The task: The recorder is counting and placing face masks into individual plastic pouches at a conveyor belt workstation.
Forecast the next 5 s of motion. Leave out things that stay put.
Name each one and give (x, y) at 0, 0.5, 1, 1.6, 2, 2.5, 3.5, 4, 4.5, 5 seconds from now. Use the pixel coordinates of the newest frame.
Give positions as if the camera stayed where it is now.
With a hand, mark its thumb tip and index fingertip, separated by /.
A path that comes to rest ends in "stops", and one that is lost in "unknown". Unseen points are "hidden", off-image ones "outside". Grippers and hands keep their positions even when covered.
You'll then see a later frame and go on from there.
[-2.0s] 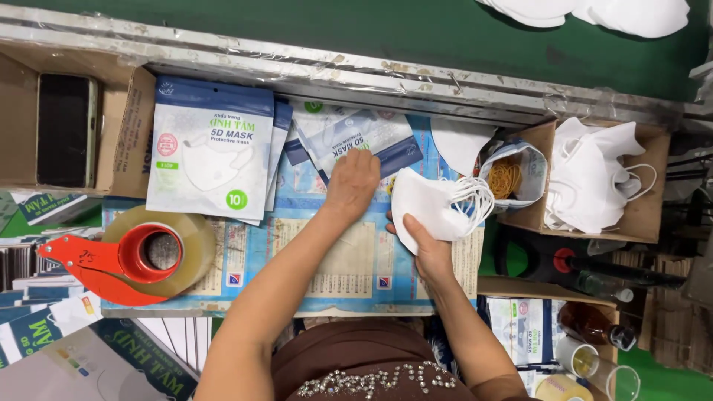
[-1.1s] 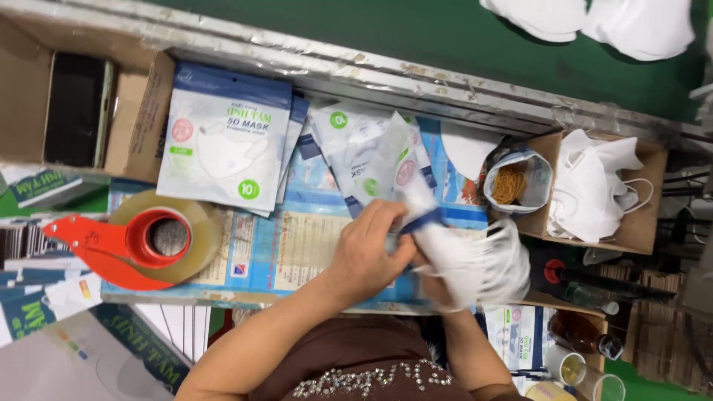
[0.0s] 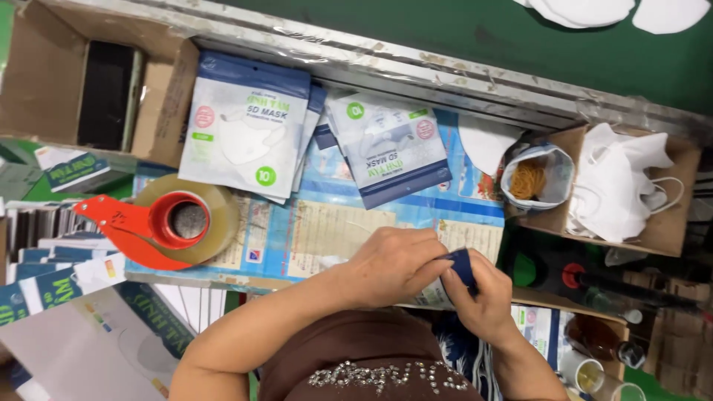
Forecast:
stack of filled mask pouches: (247, 125) (247, 125) (253, 122) (268, 132) (385, 258) (314, 238) (118, 359) (83, 387) hidden hidden
white printed mask carton: (95, 345) (95, 345) (95, 345) (95, 345) (95, 345) (95, 345) (95, 345) outside outside outside
white and navy mask pouch: (423, 278) (419, 255) (259, 121) (278, 143) (394, 276) (278, 246) (117, 353) (80, 387) hidden hidden
left hand: (446, 268)/(441, 262) (417, 231)/(410, 207) (243, 112)/(188, 82) (242, 151)/(172, 103) (353, 279)/(323, 217) (260, 274)/(275, 236) (116, 363)/(77, 377) outside (130, 373)/(84, 373) outside
right hand: (444, 273)/(446, 266) (458, 272)/(457, 266) (293, 137)/(294, 130) (304, 182)/(309, 146) (386, 272)/(395, 221) (361, 235)/(351, 212) (375, 216)/(368, 205) (328, 307)/(308, 291) (146, 400)/(114, 398) (126, 340)/(83, 332)

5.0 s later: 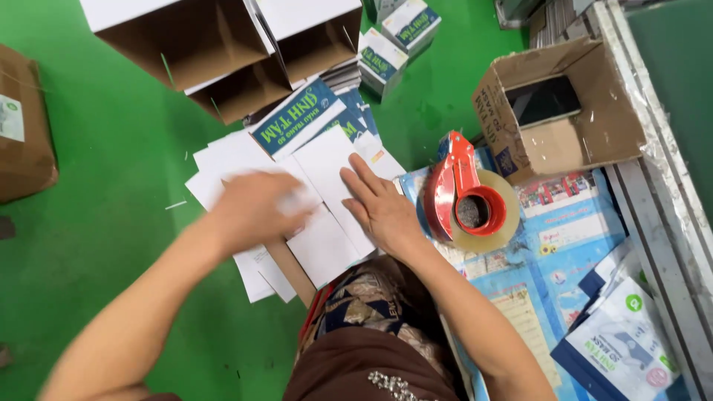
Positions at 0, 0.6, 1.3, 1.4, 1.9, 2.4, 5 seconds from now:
red tape dispenser with clear tape roll: (468, 198) (464, 197) (351, 203) (355, 206) (360, 214) (341, 210) (483, 227)
white printed mask carton: (315, 206) (330, 209) (318, 229) (318, 229) (318, 229) (324, 207) hidden
left hand: (298, 215)/(283, 185) (334, 155)/(297, 164) (306, 167)/(301, 162) (292, 147)/(291, 147) (298, 145)/(307, 156) (286, 142)/(286, 145) unknown
right hand: (344, 206)/(342, 174) (424, 232)/(467, 203) (401, 229)/(392, 215) (408, 235)/(396, 213) (410, 248)/(404, 207) (355, 212)/(365, 180) (530, 270)/(584, 242)

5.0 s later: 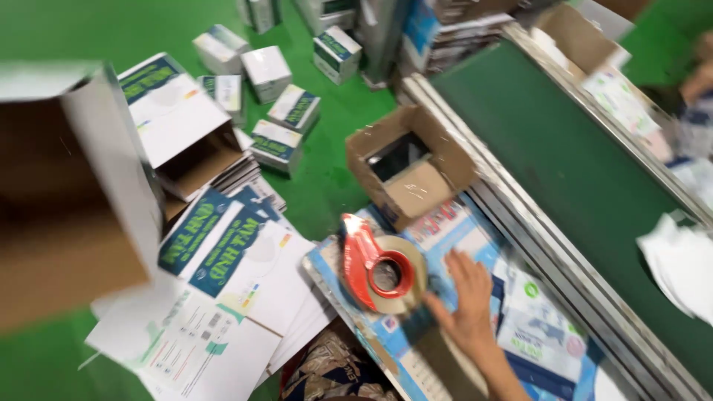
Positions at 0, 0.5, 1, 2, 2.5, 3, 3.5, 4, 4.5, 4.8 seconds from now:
bunch of white face masks: (680, 267) (662, 253) (610, 267) outside outside outside outside outside outside hidden
white and navy mask pouch: (540, 334) (540, 334) (540, 334) (540, 334) (540, 334) (540, 334) (518, 343) (568, 382) (521, 398) outside
right hand: (424, 295)/(448, 257) (576, 235)/(646, 213) (583, 291)/(591, 275) outside outside outside outside outside outside outside

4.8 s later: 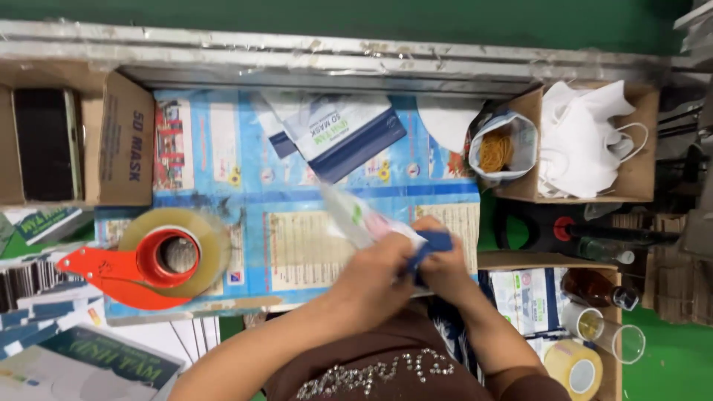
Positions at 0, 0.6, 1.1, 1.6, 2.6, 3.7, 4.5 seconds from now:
white and navy mask pouch: (384, 232) (407, 276) (396, 264) (365, 236) (214, 159) stops
bunch of white face masks: outside outside outside outside (379, 13) (351, 271) (415, 198)
left hand: (411, 278)/(409, 254) (418, 279)/(419, 257) (402, 259)/(387, 255) (351, 210)/(345, 195) (296, 149)/(254, 96) (353, 270)/(357, 245) (343, 162)/(342, 158)
right hand: (406, 257)/(403, 246) (418, 257)/(444, 241) (410, 262)/(410, 247) (411, 245)/(417, 250) (424, 62)/(419, 44) (368, 264)/(366, 232) (390, 214)/(388, 196)

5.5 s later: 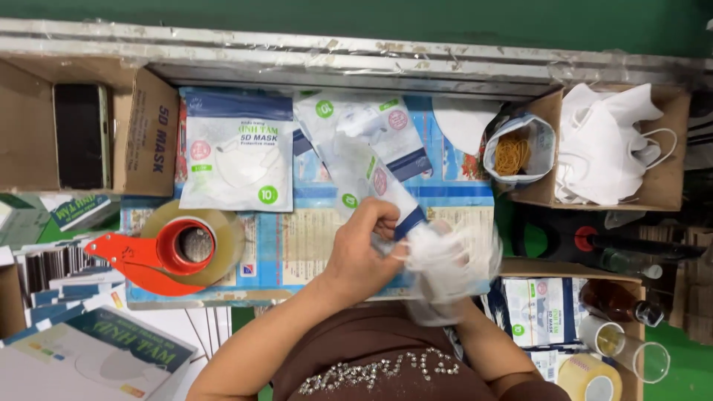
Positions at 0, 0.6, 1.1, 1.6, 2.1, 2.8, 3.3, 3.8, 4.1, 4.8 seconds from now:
white and navy mask pouch: (373, 187) (406, 261) (428, 275) (421, 271) (413, 244) (228, 163) (220, 157) stops
pile of empty mask pouches: (368, 131) (368, 131) (368, 131) (368, 131) (368, 131) (368, 131) (350, 152) (366, 189) (370, 191) (379, 182)
white and navy mask pouch: hidden (362, 146) (362, 146) (362, 146) (362, 146) (362, 146) (355, 150) (384, 201) (400, 222) (391, 189)
left hand: (407, 238)/(396, 220) (433, 282)/(431, 225) (432, 276)/(439, 270) (436, 267)/(432, 258) (400, 222)/(390, 220) (220, 160)/(182, 131) (301, 170)/(283, 139) (329, 241)/(323, 204) (339, 230)/(318, 196) (349, 185)/(317, 151)
right hand: (411, 241)/(415, 222) (431, 260)/(425, 257) (431, 258)/(445, 222) (441, 265)/(441, 253) (459, 268)/(458, 261) (370, 243)/(371, 223) (296, 149)/(295, 111) (344, 226)/(344, 188) (409, 241)/(439, 193) (431, 184)/(448, 153)

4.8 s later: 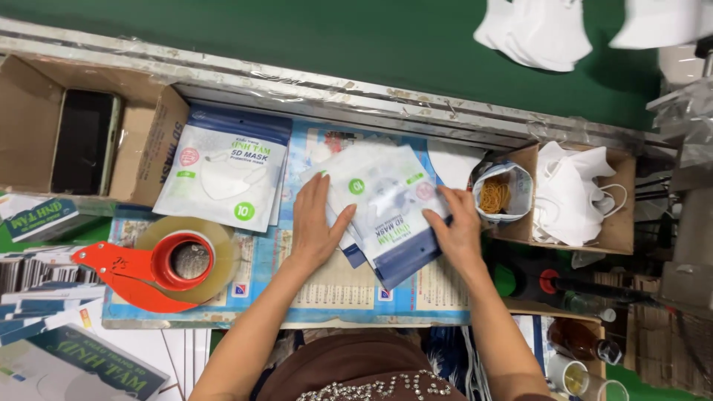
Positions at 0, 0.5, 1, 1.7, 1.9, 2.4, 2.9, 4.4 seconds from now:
pile of empty mask pouches: (379, 209) (376, 205) (372, 194) stops
white and navy mask pouch: (390, 217) (371, 184) (360, 178) (360, 178) (360, 178) (360, 178) (360, 178) (385, 213)
bunch of white face masks: (535, 31) (535, 31) (535, 31) (405, 163) (399, 248) (405, 301) (435, 337) (467, 263)
left hand: (352, 211)/(324, 177) (359, 208)/(328, 173) (396, 257)/(395, 209) (383, 231)/(370, 196) (365, 277)/(372, 251) (355, 332)/(367, 288) (386, 331)/(405, 315) (406, 276)/(410, 266)
right hand: (426, 216)/(442, 188) (396, 182)/(409, 161) (400, 59)/outside (430, 214)/(428, 186) (392, 290)/(409, 235) (399, 319)/(399, 288) (395, 320)/(395, 280) (416, 271)/(411, 255)

